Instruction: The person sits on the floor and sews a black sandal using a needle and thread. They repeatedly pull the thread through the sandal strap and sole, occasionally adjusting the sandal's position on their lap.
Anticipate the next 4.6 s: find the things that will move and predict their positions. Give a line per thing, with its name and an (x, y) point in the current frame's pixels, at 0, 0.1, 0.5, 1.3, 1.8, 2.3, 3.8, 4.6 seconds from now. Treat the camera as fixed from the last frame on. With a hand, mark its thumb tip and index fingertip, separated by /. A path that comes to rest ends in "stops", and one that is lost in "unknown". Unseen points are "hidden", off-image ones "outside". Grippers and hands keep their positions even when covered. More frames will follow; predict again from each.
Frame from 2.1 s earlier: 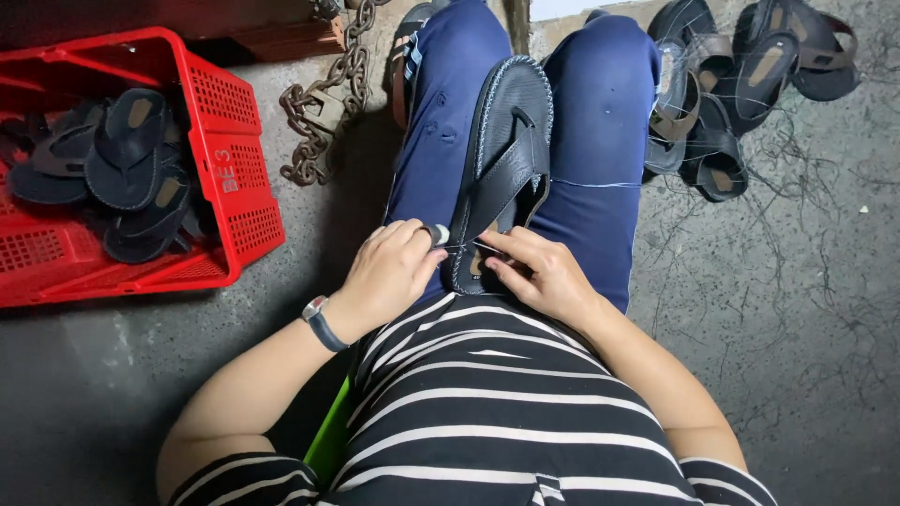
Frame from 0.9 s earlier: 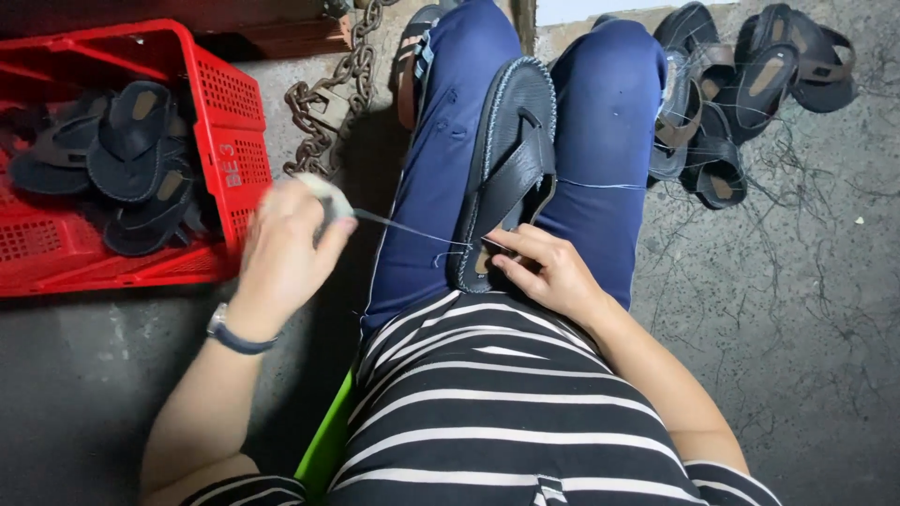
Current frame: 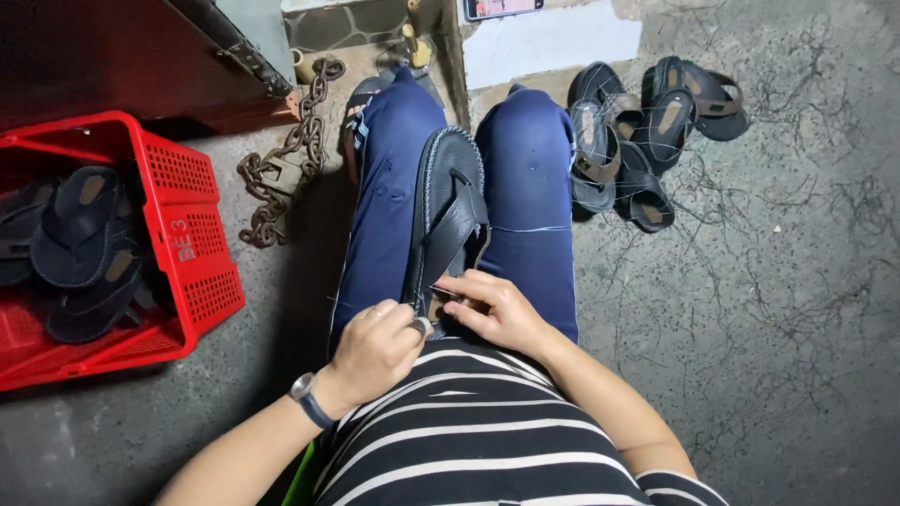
black thong sandal with stitched edge: (449, 232) (450, 233) (448, 233) (447, 226) (461, 240) (462, 253) (458, 253) (451, 238)
wooden-handled sewing awl: (453, 297) (454, 295) (453, 295) (449, 296) (444, 308) (439, 320) (436, 315) (435, 308)
thin light blue-gray thread: (401, 306) (405, 307) (345, 271) (409, 301) (411, 311) (413, 320) (414, 316) (408, 312)
left hand: (430, 335)/(408, 344) (403, 315)/(374, 344) (275, 256)/(279, 225) (391, 286)/(403, 294) (416, 331)/(404, 280) (426, 337)/(407, 307) (425, 344)/(407, 327) (431, 331)/(393, 317)
right hand: (448, 306)/(438, 281) (448, 306)/(438, 280) (450, 306)/(438, 280) (448, 310)/(437, 285) (465, 335)/(446, 309) (456, 330)/(440, 311) (460, 328)/(435, 312) (439, 319)/(438, 308)

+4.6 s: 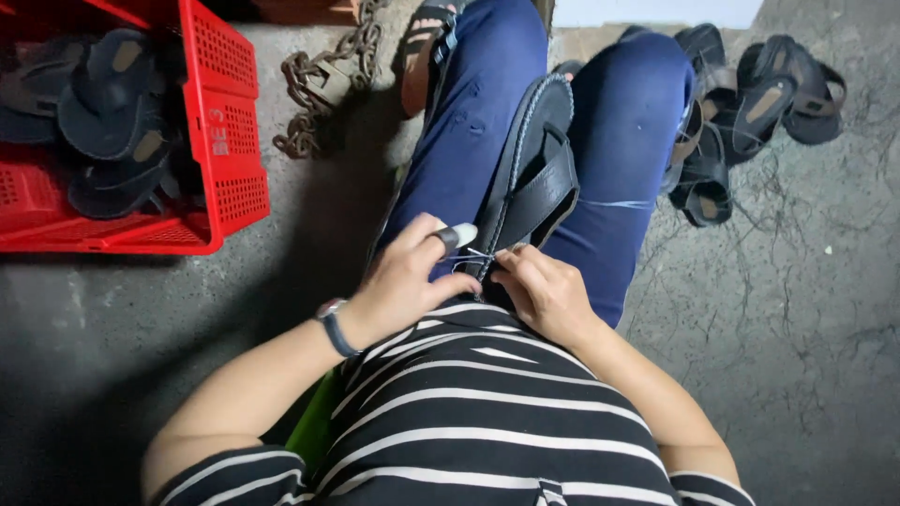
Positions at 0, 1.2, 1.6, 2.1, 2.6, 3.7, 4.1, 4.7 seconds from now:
black thong sandal with stitched edge: (530, 186) (530, 185) (531, 186) (530, 178) (518, 185) (587, 172) (597, 162) (620, 135)
wooden-handled sewing awl: (492, 259) hidden (551, 257) (558, 281) (793, 343) (688, 193) (688, 161) (697, 157)
thin light blue-gray thread: (467, 257) (480, 255) (510, 262) (511, 262) hidden (638, 149) (637, 144) (647, 159)
left hand: (488, 282)/(450, 259) (502, 278)/(487, 231) (494, 271)/(484, 221) (493, 270)/(481, 222) (445, 226)/(470, 150) (615, 192)/(604, 150) (629, 189)/(612, 149) (650, 182)/(642, 145)
right hand: (494, 271)/(496, 259) (530, 288)/(502, 255) (570, 290)/(554, 247) (559, 282)/(535, 275) (760, 328)/(769, 314) (660, 181)/(664, 158) (656, 147)/(657, 144) (674, 148)/(680, 147)

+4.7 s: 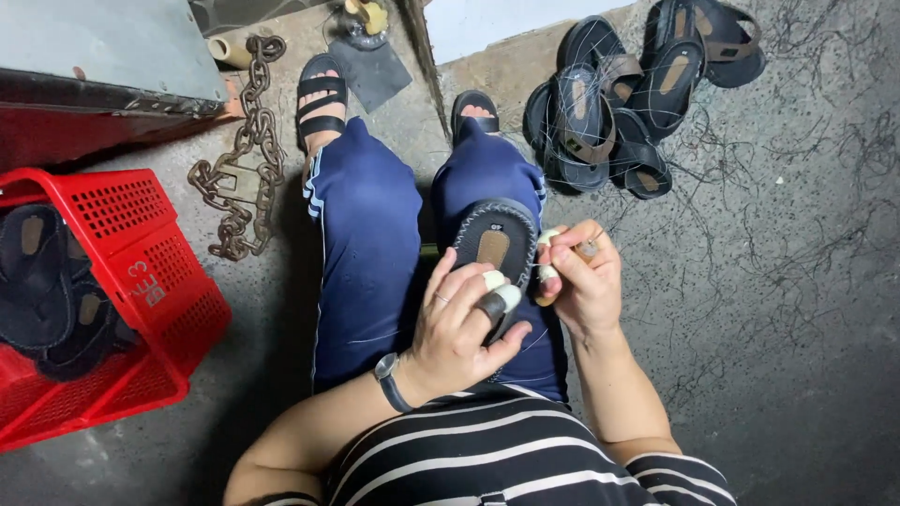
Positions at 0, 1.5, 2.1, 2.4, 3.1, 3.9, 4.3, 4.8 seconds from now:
black thong sandal with stitched edge: (491, 281) (456, 296) (425, 304) (429, 299) (419, 313) (419, 306) (412, 286) (403, 258)
wooden-handled sewing awl: (579, 254) (516, 306) (477, 310) (479, 307) (487, 299) (443, 263) (451, 254) (460, 243)
thin light blue-gray thread: (536, 264) (468, 263) (367, 290) (381, 257) (387, 259) (395, 261) (392, 241) (388, 216)
left hand: (529, 323)/(513, 290) (441, 317)/(432, 272) (381, 290)/(324, 300) (342, 247)/(294, 272) (435, 301)/(397, 243) (429, 298)/(394, 254) (421, 271)/(401, 234) (406, 257)/(406, 145)
right hand: (557, 249)/(563, 245) (474, 317)/(480, 273) (440, 321)/(448, 277) (442, 318)/(450, 276) (481, 315)/(481, 282) (472, 280)/(437, 253) (472, 259)/(436, 223) (466, 234)/(430, 201)

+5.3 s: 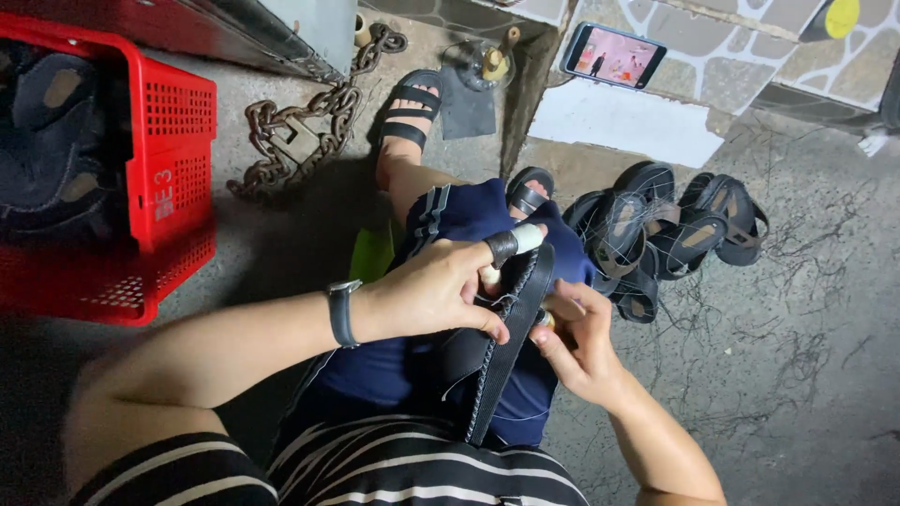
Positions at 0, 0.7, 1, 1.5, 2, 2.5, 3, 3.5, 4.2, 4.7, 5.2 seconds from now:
black thong sandal with stitched edge: (503, 342) (481, 351) (487, 351) (488, 342) (485, 344) (486, 346) (491, 348) (493, 351) (490, 351) (490, 349) (501, 359)
wooden-handled sewing awl: (548, 320) (524, 330) (523, 325) (527, 322) (526, 324) (528, 326) (531, 328) (533, 331) (530, 331) (529, 332) (539, 339)
thin light blue-gray thread: (502, 301) (492, 305) (490, 303) (488, 302) (483, 294) (494, 303) (490, 298) (494, 294) (490, 298) (490, 308) (513, 321)
left hand: (519, 346)/(499, 289) (479, 322)/(453, 322) (509, 306)/(498, 301) (469, 318)/(471, 305) (463, 295)/(462, 268) (458, 306)/(476, 296) (479, 315)/(473, 292) (481, 289)/(472, 272) (479, 294)/(469, 278) (474, 311)/(474, 293) (526, 359)/(520, 286)
right hand: (532, 333)/(556, 283) (510, 337)/(522, 313) (510, 333)/(523, 309) (514, 331)/(525, 306) (515, 333)/(527, 307) (514, 333)/(526, 309) (515, 335)/(528, 310) (516, 338)/(528, 312) (514, 339)/(526, 313) (528, 344)/(527, 311) (534, 350)/(531, 313)

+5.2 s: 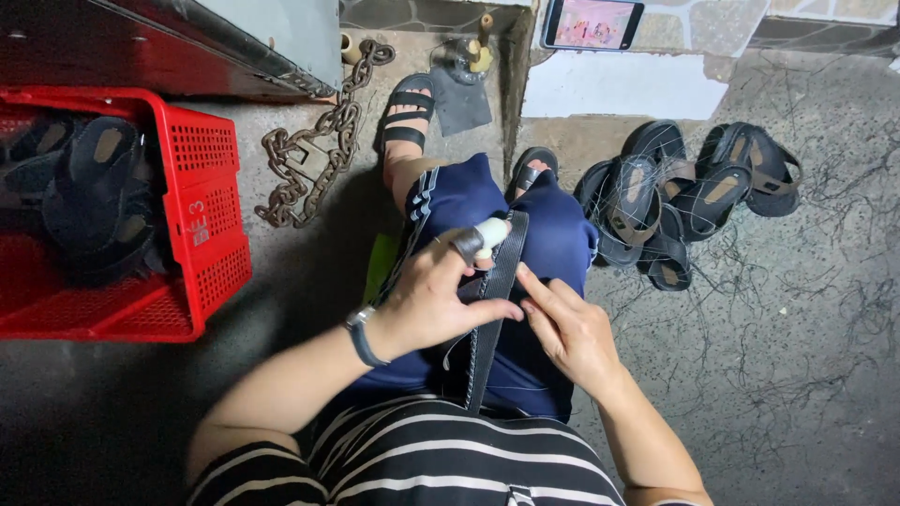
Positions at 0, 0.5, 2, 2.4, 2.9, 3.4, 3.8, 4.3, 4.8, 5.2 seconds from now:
black thong sandal with stitched edge: (489, 312) (496, 315) (523, 323) (524, 313) (522, 328) (520, 341) (518, 322) (515, 323) (518, 335) (517, 338)
wooden-handled sewing awl: (532, 295) (544, 303) (583, 313) (611, 283) (568, 319) (603, 326) (604, 313) (609, 295) (599, 315) (590, 334)
thin light blue-gray thread: (504, 280) (529, 291) hidden (549, 288) (533, 297) (542, 310) (535, 302) (541, 292) (548, 293) (548, 299)
left hand: (515, 310)/(497, 240) (522, 296)/(496, 250) (551, 318)/(542, 234) (558, 317)/(547, 236) (538, 325)/(532, 243) (538, 335)/(522, 243) (542, 329)/(518, 229) (542, 326)/(518, 236) (542, 347)/(521, 296) (541, 348)/(518, 295)
right hand: (529, 307)/(520, 271) (568, 337)/(554, 297) (545, 293)/(542, 284) (583, 282)/(589, 275) (540, 306)/(540, 296) (569, 314)/(559, 315) (560, 300)/(561, 301) (572, 284)/(572, 291) (715, 297)/(720, 297) (550, 304)/(558, 289)

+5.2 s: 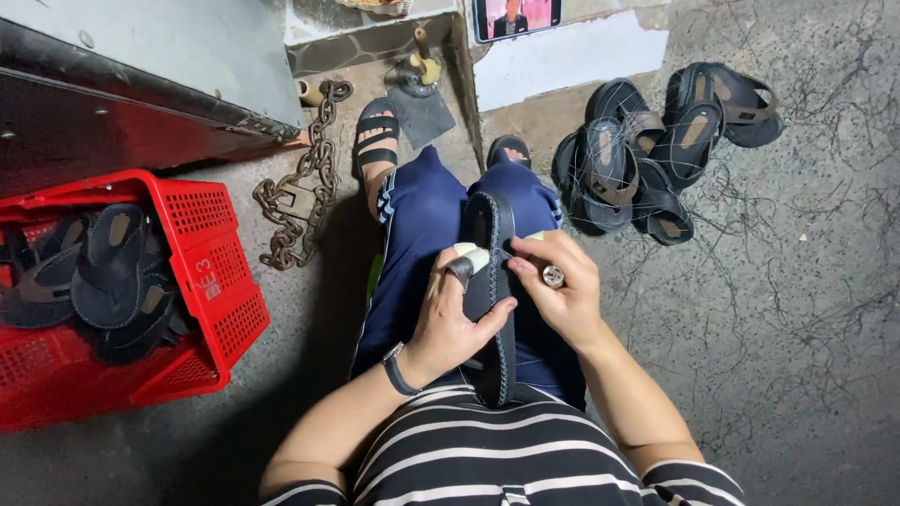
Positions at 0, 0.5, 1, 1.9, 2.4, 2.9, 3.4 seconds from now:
black thong sandal with stitched edge: (491, 298) (459, 297) (460, 299) (464, 311) (458, 382) (439, 431) (451, 417)
wooden-handled sewing awl: (553, 275) (509, 294) (498, 298) (505, 330) (536, 381) (490, 419) (503, 423)
thin light blue-gray thread: (506, 253) (479, 254) (466, 254) hidden hidden hidden hidden
left hand: (516, 303)/(481, 258) (463, 301)/(425, 225) (456, 257)/(446, 243) (441, 255)/(477, 205) (450, 410)/(427, 361) (399, 478)/(376, 461) (413, 442)/(391, 422)
right hand: (510, 258)/(512, 240) (485, 303)/(491, 281) (476, 310)/(479, 292) (463, 351)/(489, 297) (520, 384)/(507, 354) (483, 407)/(459, 407) (479, 413)/(469, 404)

